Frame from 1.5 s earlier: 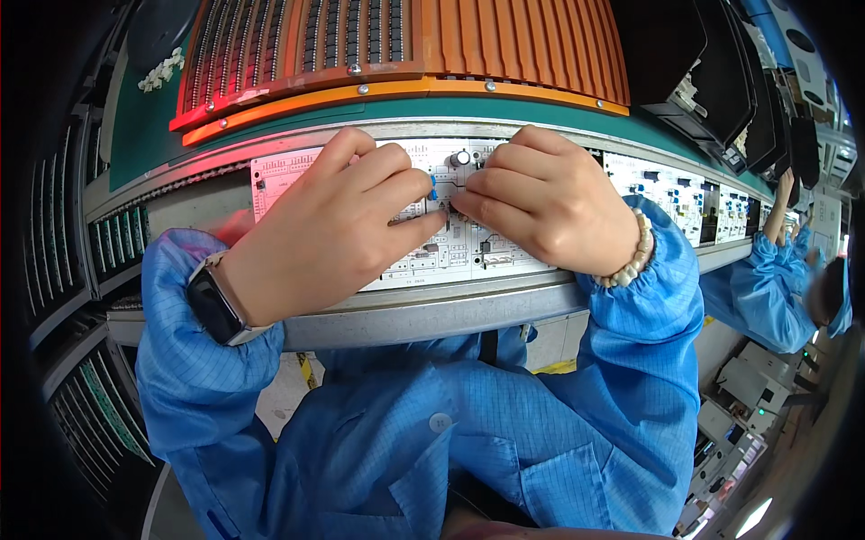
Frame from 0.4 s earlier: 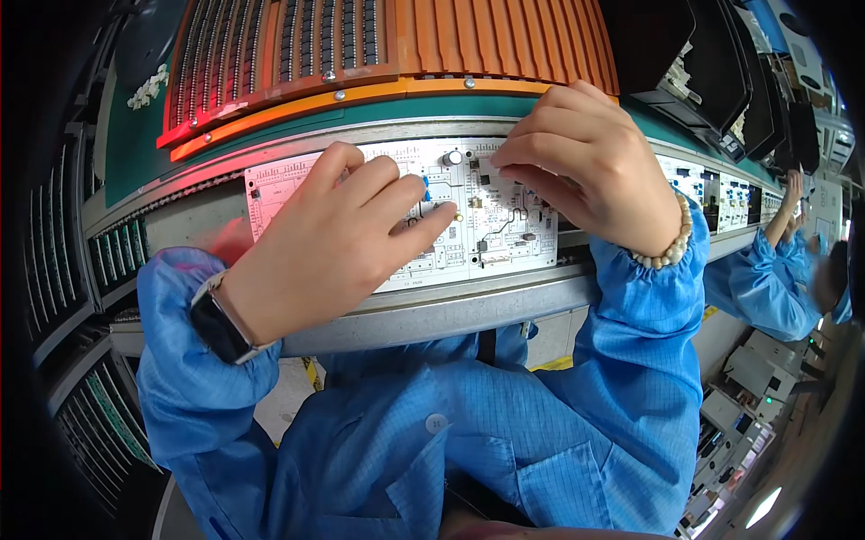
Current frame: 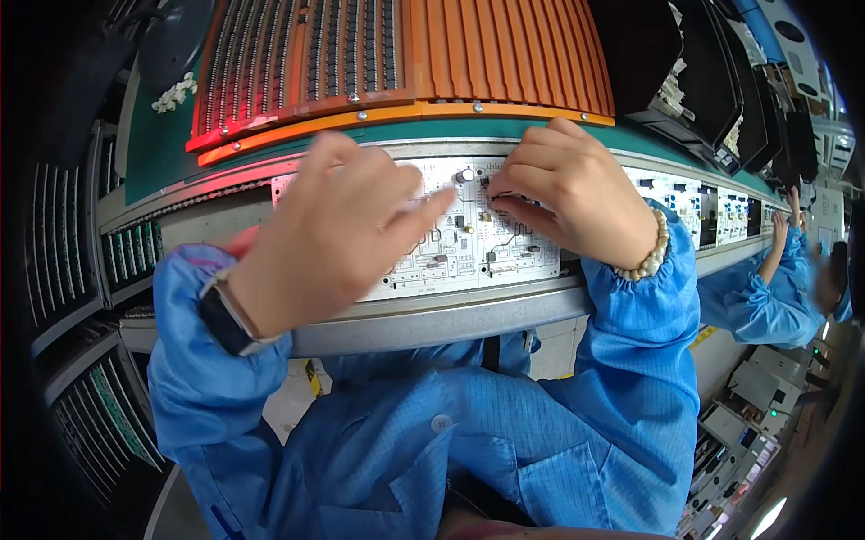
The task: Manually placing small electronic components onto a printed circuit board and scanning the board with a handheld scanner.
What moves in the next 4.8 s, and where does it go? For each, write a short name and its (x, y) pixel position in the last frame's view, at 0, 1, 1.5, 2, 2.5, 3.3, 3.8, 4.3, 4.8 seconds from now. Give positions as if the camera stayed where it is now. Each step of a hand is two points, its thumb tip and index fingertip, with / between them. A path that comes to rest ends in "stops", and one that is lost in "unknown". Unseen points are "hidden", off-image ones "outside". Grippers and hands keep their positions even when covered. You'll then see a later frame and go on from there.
left hand: (400, 227)/(440, 192) (291, 55)/(293, 40) (348, 191)/(356, 167) (379, 241)/(386, 220) (382, 243)/(390, 227) (391, 261)/(390, 252) (376, 234)/(379, 217) stops
right hand: (508, 206)/(503, 187) (513, 201)/(512, 189) (518, 201)/(516, 186) (517, 224)/(515, 206) (473, 255)/(463, 236) (458, 256)/(444, 238) (433, 276)/(424, 258) (435, 276)/(428, 258) (450, 280)/(433, 267)

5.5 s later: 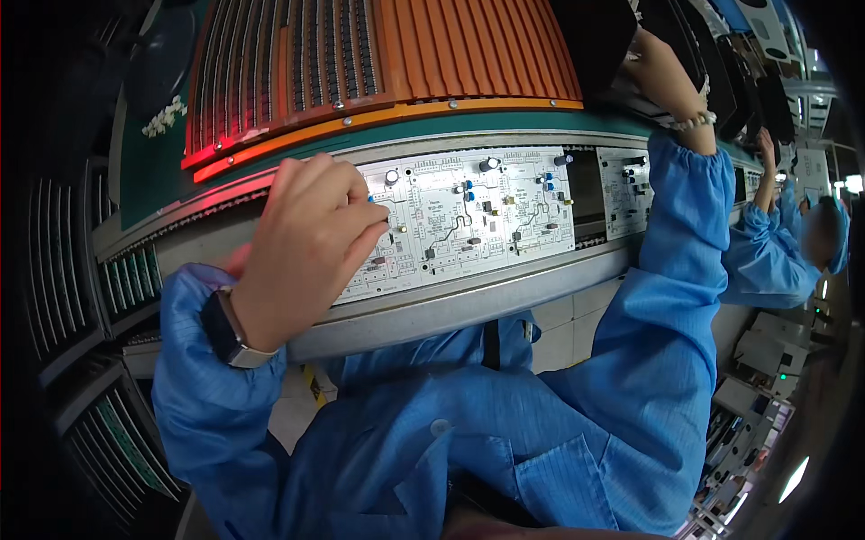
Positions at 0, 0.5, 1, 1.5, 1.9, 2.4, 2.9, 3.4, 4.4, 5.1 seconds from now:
white circuit board panel: (457, 219) (457, 219) (457, 219) (457, 211) (463, 212) (484, 211) stops
left hand: (373, 230)/(373, 218) (379, 236)/(383, 219) (380, 234)/(386, 223) (381, 273)/(385, 240) (389, 254)/(401, 218) (305, 141)/(309, 111) (258, 107)/(263, 86) (247, 126)/(260, 115) (257, 143)/(261, 127) (246, 118)/(244, 111)
right hand: (615, 50)/(612, 31) (609, 46)/(610, 34) (645, 10)/(651, 18) (490, 8)/outside outside outside outside outside outside (497, 115)/(485, 104)

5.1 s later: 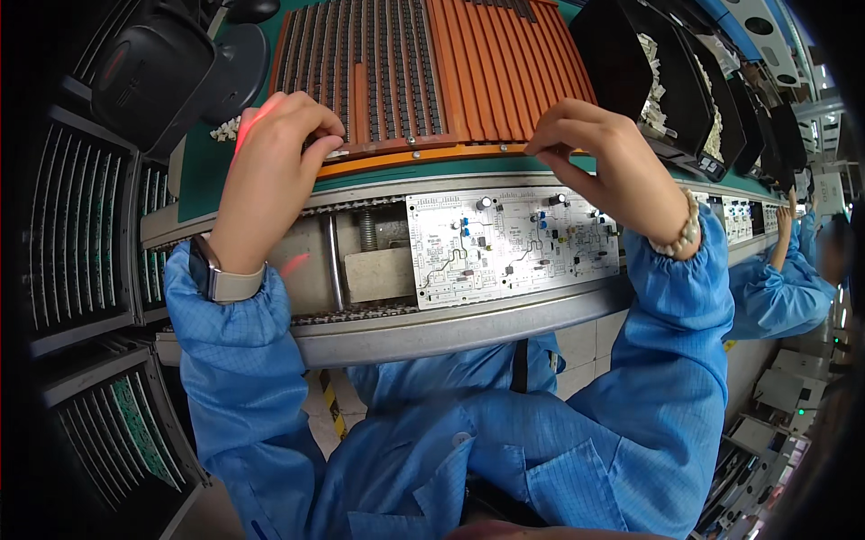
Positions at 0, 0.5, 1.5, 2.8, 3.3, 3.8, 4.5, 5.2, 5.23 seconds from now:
small black chip: hidden hidden hidden hidden hidden (501, 228) (522, 200) hidden hidden
left hand: (328, 138)/(326, 132) (335, 138)/(325, 130) (317, 142)/(312, 136) (418, 260)/(424, 239) (415, 251)/(422, 232) (421, 250)/(429, 233) stops
right hand: (547, 160)/(538, 149) (522, 243)/(514, 229) (516, 248)/(509, 227) (519, 246)/(510, 226) (519, 237)/(507, 224) (507, 239)/(493, 213) (535, 211)/(531, 194) (454, 294)/(454, 275) (456, 294)/(455, 275)

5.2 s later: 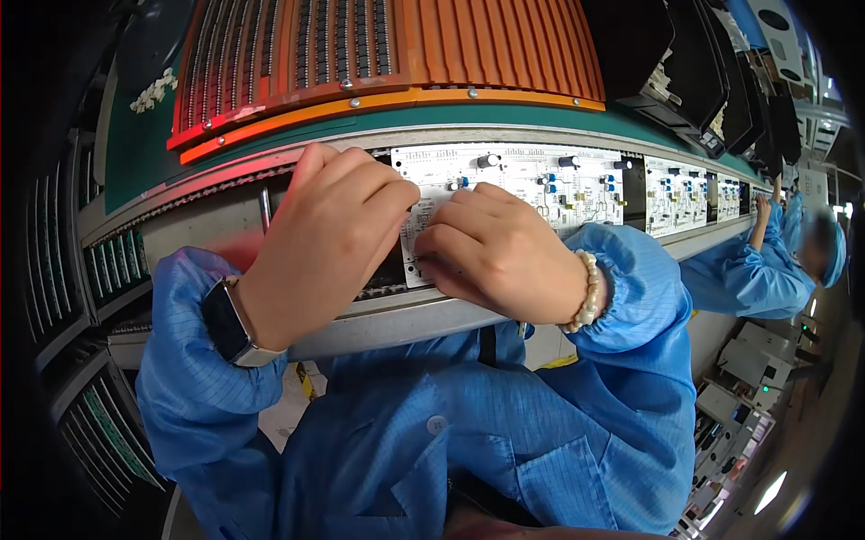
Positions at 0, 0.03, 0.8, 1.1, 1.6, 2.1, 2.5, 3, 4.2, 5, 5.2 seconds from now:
long white plastic connector: hidden hidden hidden hidden hidden hidden hidden hidden (667, 72) (722, 175) (677, 192)
left hand: (394, 221)/(404, 203) (395, 221)/(405, 202) (416, 218)/(424, 199) (403, 188)/(411, 172) (282, 61)/(280, 48) (185, 67)/(187, 59) (158, 95)/(156, 92) (154, 93)/(153, 92) (505, 196)/(515, 186) (510, 195)/(510, 188) (519, 198)/(519, 188)
right hand: (431, 270)/(431, 249) (432, 269)/(432, 249) (459, 261)/(455, 246) (477, 285)/(446, 244) (470, 284)/(442, 240) (466, 283)/(439, 239) (570, 208)/(556, 149) (616, 55)/(621, 42) (666, 81)/(664, 69) (717, 194)/(727, 169) (658, 220)/(685, 190)

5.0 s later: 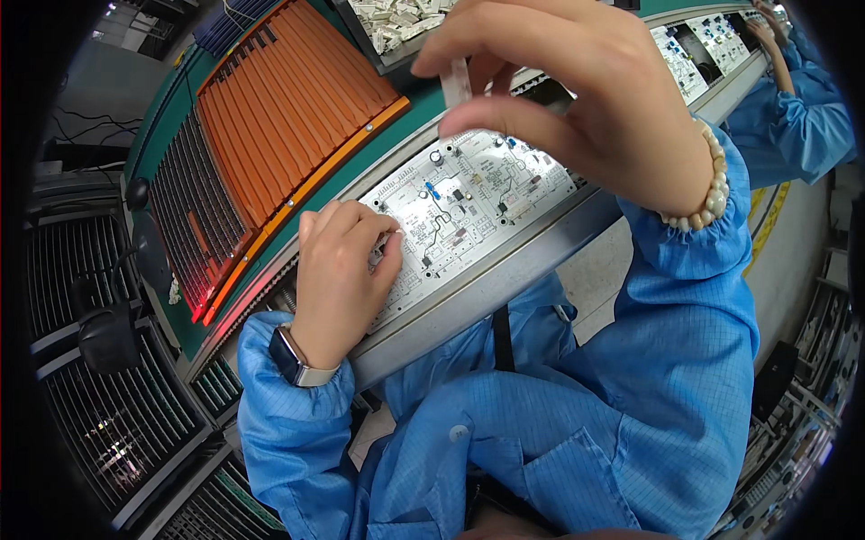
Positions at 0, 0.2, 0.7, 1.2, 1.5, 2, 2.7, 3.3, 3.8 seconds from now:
long white plastic connector: (457, 81) (462, 147) (484, 197) hidden hidden hidden hidden hidden hidden
left hand: (395, 237)/(390, 233) (405, 234)/(398, 227) (212, 298)/(207, 279) (173, 326)/(171, 325) (175, 304)/(172, 300) (172, 303)/(171, 300) (159, 336)/(151, 327) (272, 307)/(262, 294) (332, 267)/(330, 248)
right hand: (479, 110)/(458, 62) (464, 199)/(467, 135) (501, 222)/(494, 196) (491, 258)/(468, 238) (478, 249)/(446, 232) (477, 249)/(464, 239) outside outside (363, 173)/(338, 153)

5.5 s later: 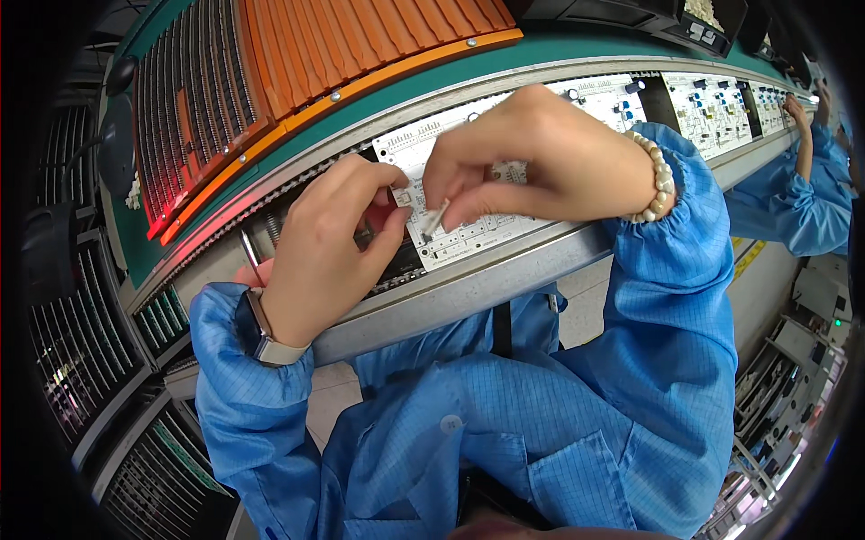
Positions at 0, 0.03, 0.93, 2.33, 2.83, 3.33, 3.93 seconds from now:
white circuit board panel with green underside: hidden hidden hidden (182, 439) (184, 442) (198, 436) (214, 346)
left hand: (398, 214)/(397, 190) (398, 215)/(396, 189) (386, 207)/(393, 189) (204, 448)/(192, 450) (202, 448)/(202, 450) (223, 470)/(216, 476) (193, 344)/(188, 323)
right hand: (456, 228)/(452, 201) (458, 238)/(454, 214) (476, 247)/(468, 229) (481, 177)/(493, 173) (494, 231)/(502, 233) (449, 279)/(452, 277) (224, 298)/(217, 272)

